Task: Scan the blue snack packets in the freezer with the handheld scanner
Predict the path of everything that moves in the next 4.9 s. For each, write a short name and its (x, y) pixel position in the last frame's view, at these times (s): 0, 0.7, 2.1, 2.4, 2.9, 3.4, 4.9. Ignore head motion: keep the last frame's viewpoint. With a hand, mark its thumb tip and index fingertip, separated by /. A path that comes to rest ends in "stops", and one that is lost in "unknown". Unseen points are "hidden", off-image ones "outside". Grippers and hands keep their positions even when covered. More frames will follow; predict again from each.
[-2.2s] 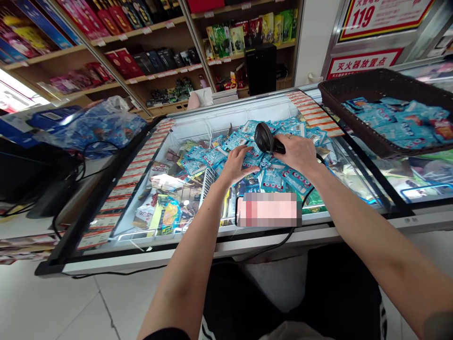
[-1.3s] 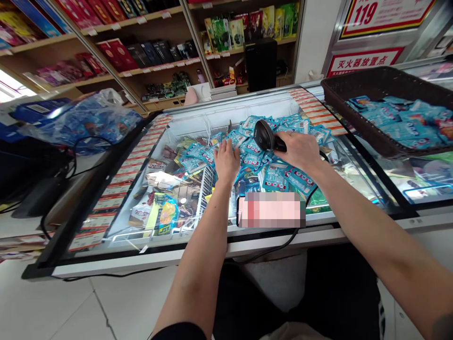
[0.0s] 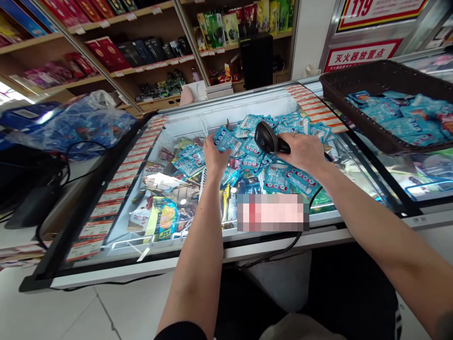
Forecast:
black handheld barcode scanner: (270, 140) (267, 143) (263, 145) (262, 145) (260, 147) (265, 144) (266, 144)
blue snack packet: (226, 141) (230, 137) (234, 137) (234, 137) (224, 139) hidden hidden
left hand: (230, 148)/(216, 136) (224, 139)/(217, 143) (229, 140)/(222, 144) (229, 140)/(222, 145) (218, 140)/(214, 145) (234, 150)/(232, 140) (248, 155)/(245, 146)
right hand: (278, 151)/(279, 138) (278, 153)/(276, 140) (275, 155)/(274, 143) (273, 155)/(273, 143) (272, 155)/(270, 144) (275, 154)/(275, 141) (276, 154)/(275, 142)

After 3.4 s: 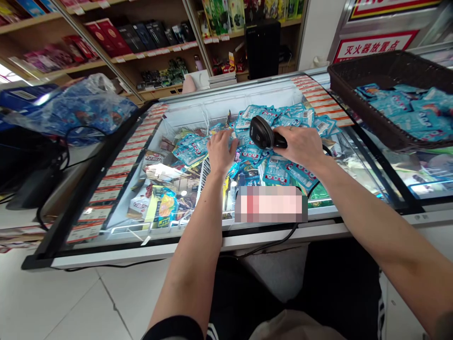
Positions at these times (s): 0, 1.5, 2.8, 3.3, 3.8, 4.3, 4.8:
blue snack packet: hidden (240, 144) (233, 128) (233, 128) (233, 129) (225, 138) (219, 145)
left hand: (234, 140)/(232, 131) (248, 146)/(246, 137) (235, 128)/(222, 132) stops

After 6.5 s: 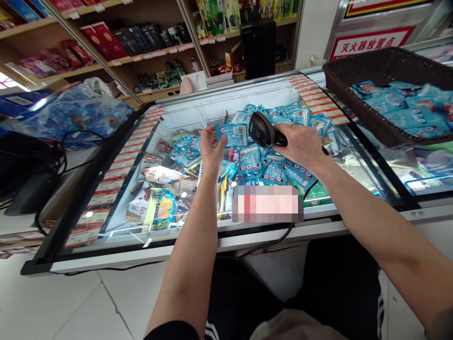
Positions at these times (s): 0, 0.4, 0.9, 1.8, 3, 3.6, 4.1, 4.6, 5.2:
blue snack packet: (231, 134) (231, 133) (232, 133) (228, 133) (204, 134) (199, 147) hidden hidden hidden
blue snack packet: hidden hidden hidden hidden hidden hidden (244, 157) (244, 156) (238, 149)
left hand: (229, 135)/(218, 129) (228, 133)/(218, 128) (229, 133)/(220, 129) (224, 133)/(215, 130) (198, 139)/(185, 129) (222, 149)/(220, 140) (214, 147)/(216, 141) (250, 158)/(236, 157) unknown
right hand: (275, 144)/(275, 130) (272, 147)/(273, 135) stops

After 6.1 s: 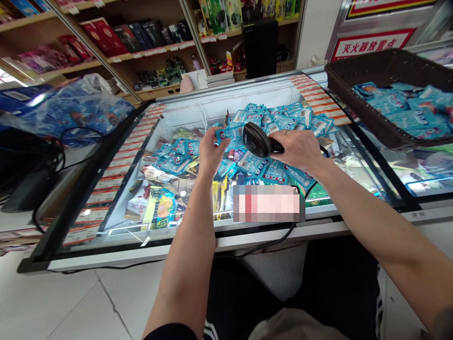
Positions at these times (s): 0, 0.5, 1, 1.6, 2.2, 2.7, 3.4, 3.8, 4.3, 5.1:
blue snack packet: (230, 137) (226, 136) (199, 143) (202, 145) (203, 145) hidden hidden hidden hidden hidden
blue snack packet: hidden hidden (251, 162) (251, 162) (249, 158) (226, 140) (214, 130) (226, 137) (228, 138) (221, 137)
left hand: (228, 140)/(225, 132) (224, 138)/(218, 127) (194, 144)/(182, 137) (219, 142)/(217, 144) (254, 169)/(242, 150) (232, 149)/(213, 124) (216, 142)/(206, 130) (219, 136)/(213, 123) (224, 137)/(219, 129) (218, 134)/(211, 127)

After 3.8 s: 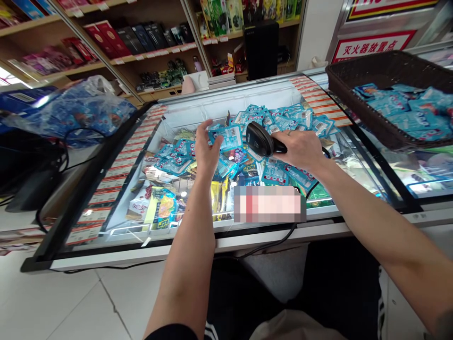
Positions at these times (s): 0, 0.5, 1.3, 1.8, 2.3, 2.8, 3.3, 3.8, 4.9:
black handheld barcode scanner: (263, 142) (261, 144) (261, 144) (255, 144) (248, 139) (258, 132) (266, 128) (266, 129) (264, 131)
blue snack packet: (227, 138) (230, 139) (223, 137) (210, 143) (194, 148) hidden hidden hidden hidden
blue snack packet: hidden hidden hidden hidden hidden hidden hidden (232, 134) (220, 130)
left hand: (220, 137)/(215, 124) (225, 137)/(221, 130) (219, 135)/(213, 128) (215, 142)/(209, 132) (211, 146)/(212, 140) (212, 143)/(216, 136) (232, 128)/(229, 119) (236, 132)/(235, 129) (219, 137)/(217, 137)
right hand: (273, 152)/(274, 139) (273, 152)/(272, 140) (272, 151)/(271, 139) (265, 152)/(263, 134) (258, 146)/(257, 136) (265, 144)/(268, 131) (273, 140)/(277, 130) (272, 140)/(277, 130) (271, 143)/(275, 133)

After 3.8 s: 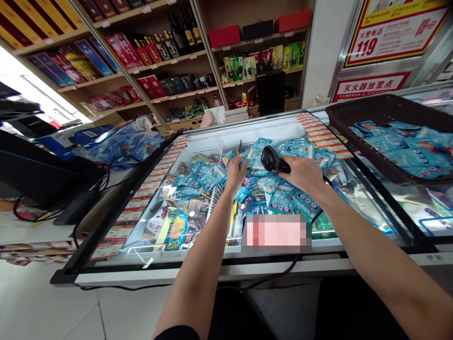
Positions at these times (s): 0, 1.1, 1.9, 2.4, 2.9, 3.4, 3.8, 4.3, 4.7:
black handheld barcode scanner: (274, 161) (272, 164) (271, 164) (269, 165) (265, 168) (265, 168) (265, 168) (271, 164) (273, 164)
blue snack packet: (245, 163) (235, 162) (231, 160) (234, 159) (238, 160) (239, 160) (239, 160) (216, 166) (213, 171)
left hand: (248, 162)/(247, 159) (234, 168)/(232, 167) (236, 165)/(226, 164) (236, 164)/(229, 165) (239, 165)/(232, 162) (240, 165)/(234, 163) (240, 165)/(233, 163) (216, 168)/(212, 168) (227, 172)/(225, 164)
right hand: (280, 171)/(284, 162) (279, 174)/(282, 165) (278, 175)/(281, 165) (276, 176)/(279, 165) (272, 178)/(275, 168) (272, 178)/(274, 168) (273, 177)/(275, 168) (278, 174)/(282, 165) (280, 174)/(285, 165)

